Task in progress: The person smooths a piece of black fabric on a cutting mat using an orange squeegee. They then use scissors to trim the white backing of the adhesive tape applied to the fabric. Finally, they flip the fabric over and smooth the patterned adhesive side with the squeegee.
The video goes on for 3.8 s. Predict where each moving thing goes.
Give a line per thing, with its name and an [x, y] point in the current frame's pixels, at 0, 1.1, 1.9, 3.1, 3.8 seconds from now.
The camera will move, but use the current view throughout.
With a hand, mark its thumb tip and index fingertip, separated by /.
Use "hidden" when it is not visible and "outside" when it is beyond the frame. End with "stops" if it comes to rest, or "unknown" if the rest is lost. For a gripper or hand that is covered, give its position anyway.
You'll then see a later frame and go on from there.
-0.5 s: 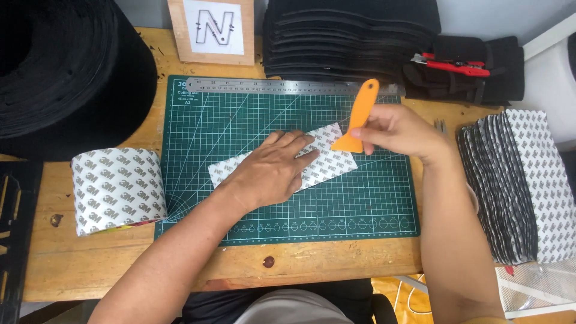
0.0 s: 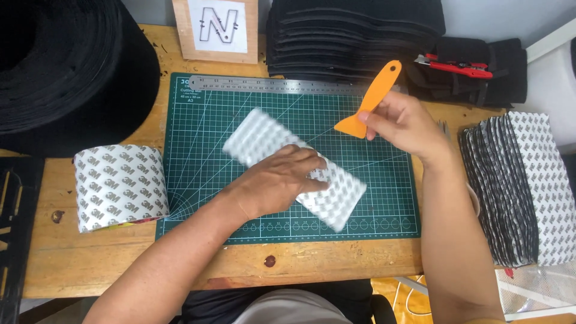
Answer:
fabric strip with white patterned tape backing: [294, 169] [299, 169] [296, 179] [296, 174] [315, 167]
orange plastic squeegee: [371, 101] [334, 119] [374, 90] [337, 102] [348, 120]
left hand: [294, 187]/[319, 192] [299, 193]/[292, 134] [287, 195]/[307, 155] [336, 236]/[308, 203] [300, 175]/[277, 142]
right hand: [364, 118]/[356, 104] [329, 135]/[324, 127] [366, 102]/[357, 97] [329, 114]/[328, 109] [328, 128]/[327, 118]

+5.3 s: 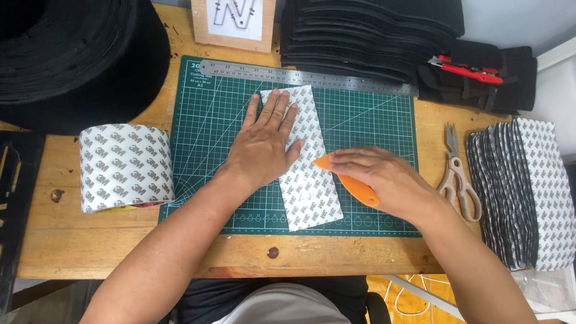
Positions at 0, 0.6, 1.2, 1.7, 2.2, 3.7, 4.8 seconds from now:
orange plastic squeegee: [348, 181] [361, 216] [380, 239] [350, 178] [344, 133] [368, 72] [353, 108]
right hand: [362, 180]/[331, 172] [374, 214]/[341, 203] [371, 237]/[356, 224] [343, 194]/[343, 191] [334, 153]/[341, 155] [355, 82]/[356, 80] [344, 105]/[338, 100]

